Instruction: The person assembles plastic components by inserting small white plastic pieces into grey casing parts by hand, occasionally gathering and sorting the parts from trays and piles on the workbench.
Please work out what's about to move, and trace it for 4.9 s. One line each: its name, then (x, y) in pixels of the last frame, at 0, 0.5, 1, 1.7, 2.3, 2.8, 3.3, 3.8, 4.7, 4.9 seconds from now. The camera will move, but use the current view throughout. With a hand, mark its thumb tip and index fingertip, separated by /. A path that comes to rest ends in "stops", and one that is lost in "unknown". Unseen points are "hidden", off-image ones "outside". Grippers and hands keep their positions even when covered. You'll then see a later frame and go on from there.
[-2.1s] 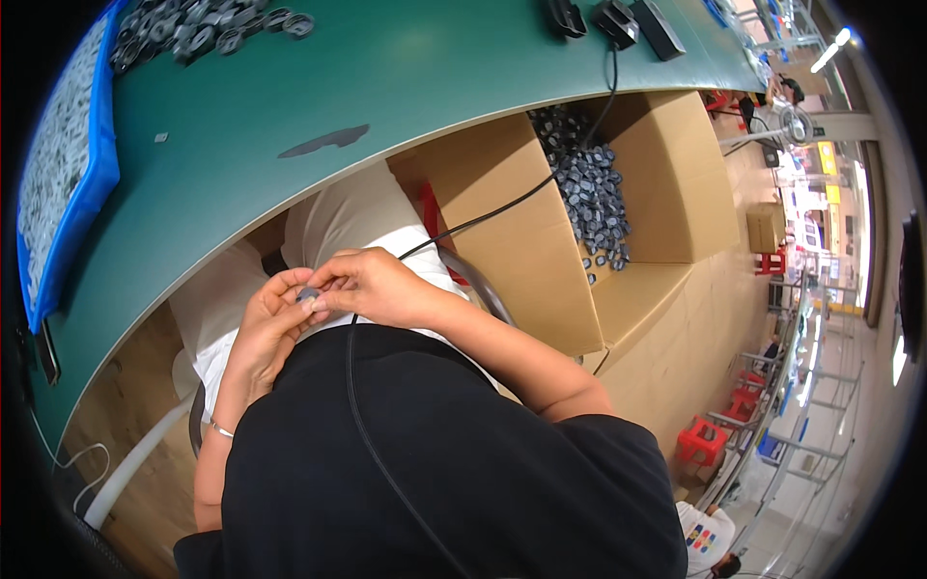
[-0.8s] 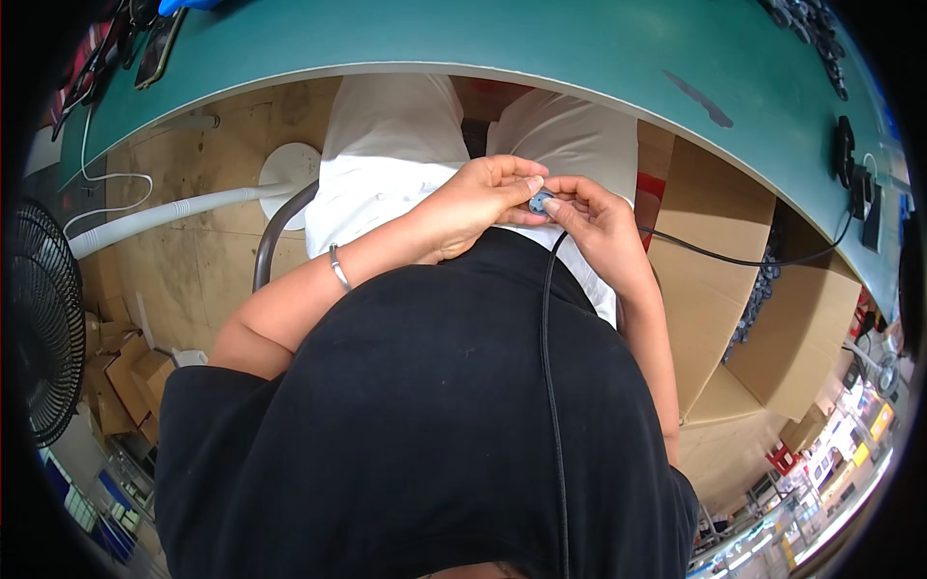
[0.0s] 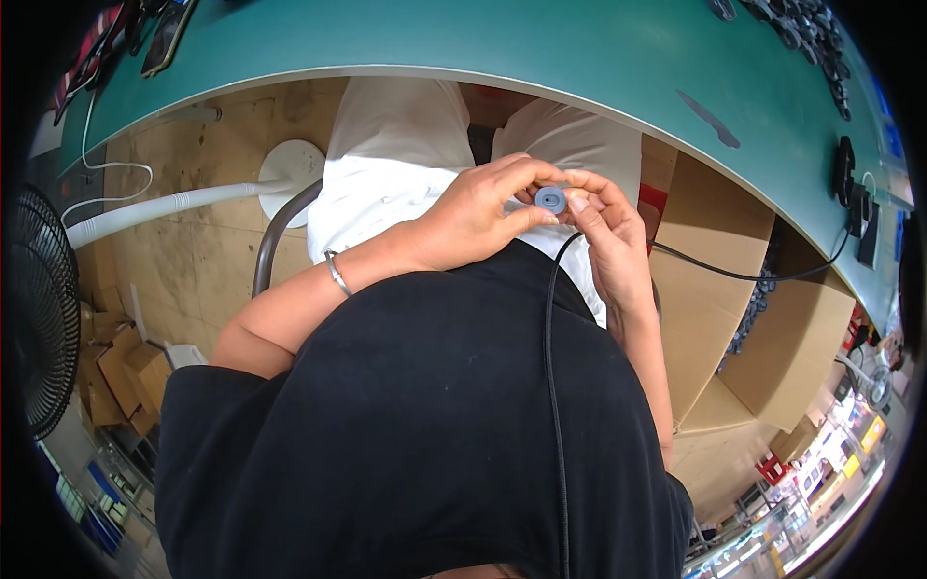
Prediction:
heap of dark grey casings: (804, 32) (804, 32) (804, 32) outside outside outside outside stops
left hand: (549, 215)/(560, 182) (552, 233)/(576, 193) (699, 53)/(729, 1) unknown
right hand: (571, 199)/(566, 174) (564, 216)/(571, 192) (832, 249)/(841, 236) unknown

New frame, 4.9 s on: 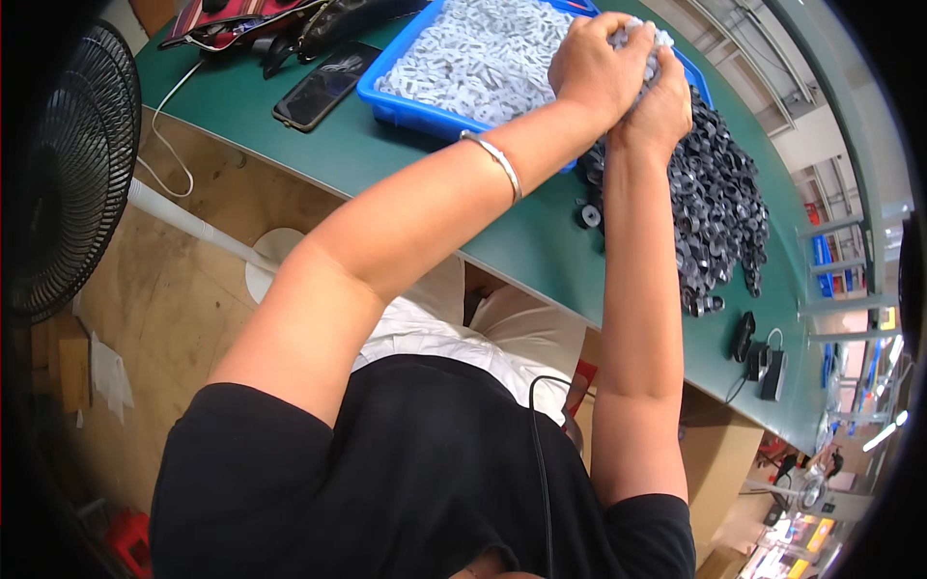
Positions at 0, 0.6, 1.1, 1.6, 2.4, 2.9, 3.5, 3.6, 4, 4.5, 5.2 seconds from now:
handful of white plastic inserts: (640, 51) (628, 160) (613, 168) (614, 240) stops
handful of white plastic inserts: hidden hidden hidden hidden (521, 17) (519, 15) (549, 3) (578, 19) (653, 153) (635, 153) (619, 173)
left hand: (651, 34)/(628, 32) (615, 153)/(606, 140) (620, 189)/(597, 158) (602, 236)/(604, 197) outside outside outside outside (668, 106)/(656, 111) (640, 140)/(628, 133) (620, 151)/(607, 120)
right hand: (671, 52)/(652, 45) (634, 159)/(634, 157) (641, 163)/(633, 157) (664, 129)/(644, 124) (529, 5)/(543, 5) outside/(532, 5) outside outside (679, 130)/(672, 125) (647, 149)/(639, 148) (660, 135)/(644, 122)

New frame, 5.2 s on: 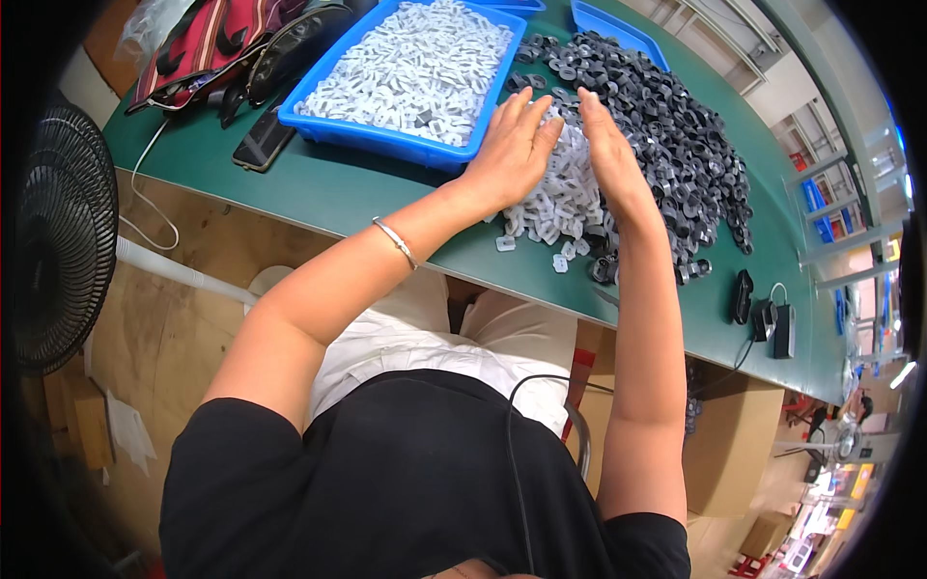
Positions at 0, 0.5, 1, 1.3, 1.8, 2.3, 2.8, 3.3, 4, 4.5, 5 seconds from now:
handful of white plastic inserts: (563, 149) (543, 149) stops
grey plastic casing: hidden hidden hidden (602, 278) (570, 227) (516, 337) (507, 343) (511, 346) (512, 344) (505, 352) (497, 354)
small white plastic insert: hidden hidden hidden hidden hidden (571, 262) (520, 346) (519, 347) (514, 346) (507, 354) (498, 355)
left hand: (559, 127)/(545, 100) (576, 171)/(580, 140) (590, 271)/(594, 265) (594, 265)/(597, 259) (568, 248)/(574, 220) (518, 352)/(523, 326) (509, 358)/(518, 335) (508, 358)/(518, 334) (506, 353)/(516, 333) (506, 354)/(510, 343) (499, 351)/(503, 340)
right hand: (593, 100)/(583, 94) (643, 238)/(643, 232) (609, 287)/(610, 279) (615, 282)/(613, 269) (596, 268)/(602, 253) (574, 274)/(577, 266) (524, 352)/(526, 339) (526, 351)/(530, 346) (522, 347)/(526, 339) (517, 354)/(520, 346) (508, 358)/(504, 349)

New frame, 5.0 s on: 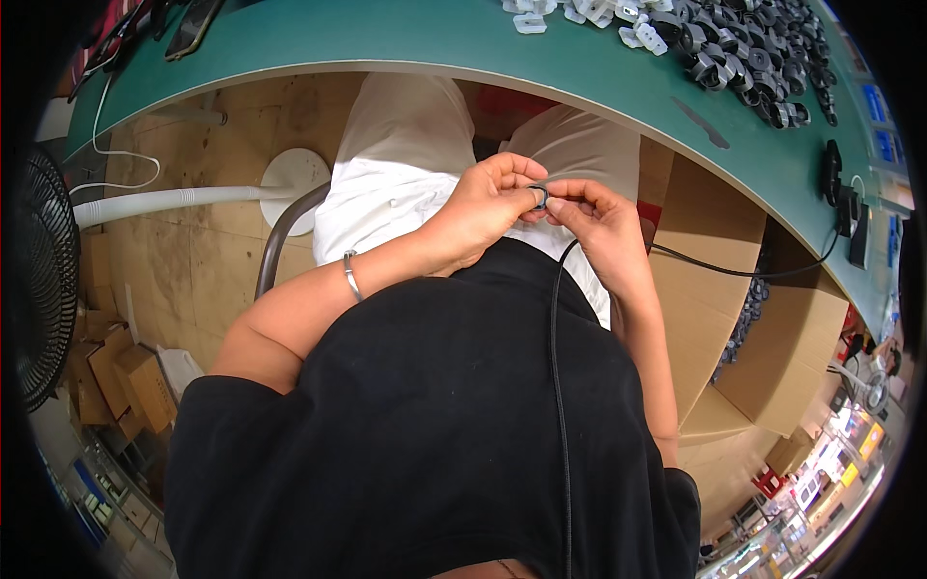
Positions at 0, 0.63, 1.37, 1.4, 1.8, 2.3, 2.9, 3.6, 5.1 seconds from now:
grey plastic casing: (537, 197) (533, 200) (543, 198) (543, 198) (549, 196) (580, 215) hidden hidden hidden
grey plastic casing: hidden hidden hidden hidden hidden hidden hidden (595, 64) (569, 187)
small white plastic insert: hidden hidden hidden hidden hidden hidden hidden (659, 48) (603, 189)
left hand: (540, 193)/(545, 178) (534, 197)/(542, 184) (544, 193)/(550, 211) (545, 194)/(551, 208) (556, 214)/(560, 183) (584, 235)/(601, 197) (685, 81)/(698, 62) (619, 86)/(610, 48) (559, 170)/(579, 169)
right hand: (554, 202)/(547, 191) (550, 201)/(545, 197) (546, 215)/(547, 197) (548, 214)/(547, 195) (577, 186)/(572, 172) (598, 218)/(605, 193) (760, 233)/(764, 219) (668, 66)/(673, 49) (615, 190)/(608, 174)

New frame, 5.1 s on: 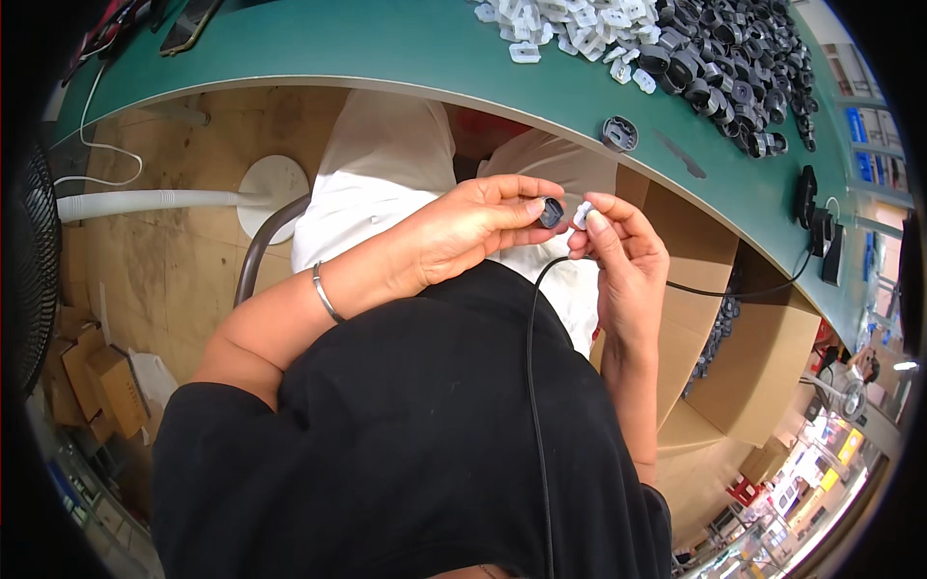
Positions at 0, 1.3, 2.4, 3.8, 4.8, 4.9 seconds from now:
grey plastic casing: (550, 213) (545, 223) (541, 228) (527, 248) (550, 238) (552, 249)
small white plastic insert: (584, 216) (547, 223) (542, 229) (529, 248) hidden hidden
left hand: (543, 196)/(560, 195) (541, 219)/(545, 210) (535, 221)/(542, 213) (532, 230)/(530, 223) (539, 255)/(571, 216) (542, 264)/(577, 220)
right hand: (595, 217)/(590, 201) (560, 222)/(563, 214) (553, 231)/(552, 221) (535, 251)/(540, 244) (560, 238)/(563, 221) (560, 249)/(567, 230)

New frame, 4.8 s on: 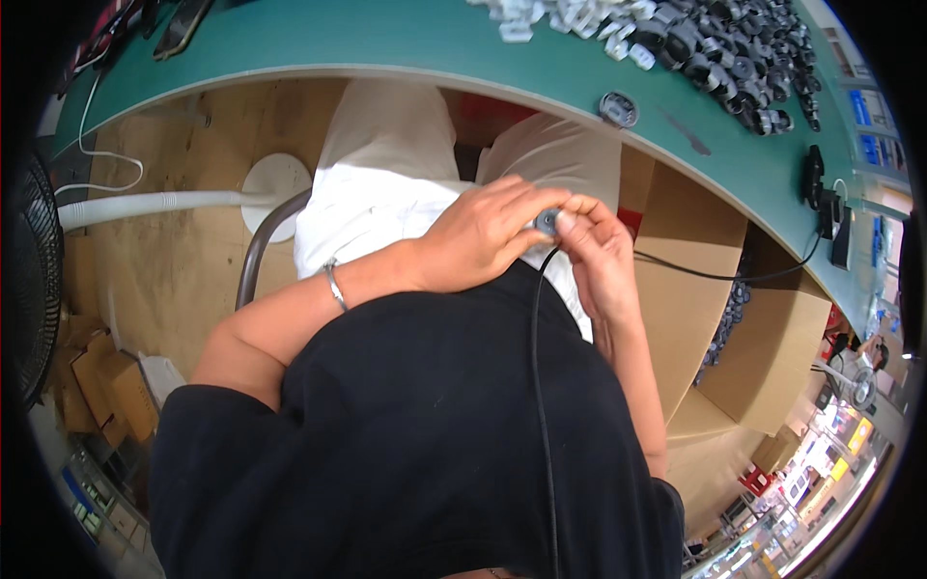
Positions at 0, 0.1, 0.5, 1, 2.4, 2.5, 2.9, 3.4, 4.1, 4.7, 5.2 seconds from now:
grey plastic casing: (618, 109) (618, 109) (614, 115) (562, 165) (541, 186) (540, 186) (532, 193) (535, 203) (532, 205) (530, 209) (528, 196)
small white plastic insert: hidden hidden (639, 52) (640, 54) (537, 182) (535, 183) (530, 190) (531, 202) (530, 206) (527, 212) (526, 196)
left hand: (539, 239)/(569, 198) (542, 249)/(576, 201) (602, 153)/(632, 102) (568, 195)/(585, 149) (540, 204)/(538, 173) (538, 203)/(535, 174) (532, 190)/(531, 181) (521, 186)/(531, 190) (520, 186)/(526, 195) (521, 190)/(527, 197) (515, 177)/(524, 188)
right hand: (560, 221)/(563, 203) (560, 232)/(567, 213) (783, 305)/(794, 293) (640, 68)/(655, 66) (550, 186)/(553, 183) (549, 186)/(553, 183) (540, 200)/(538, 188) (540, 199)/(538, 185) (533, 202)/(531, 188) (537, 204)/(532, 190) (547, 198)/(532, 185)

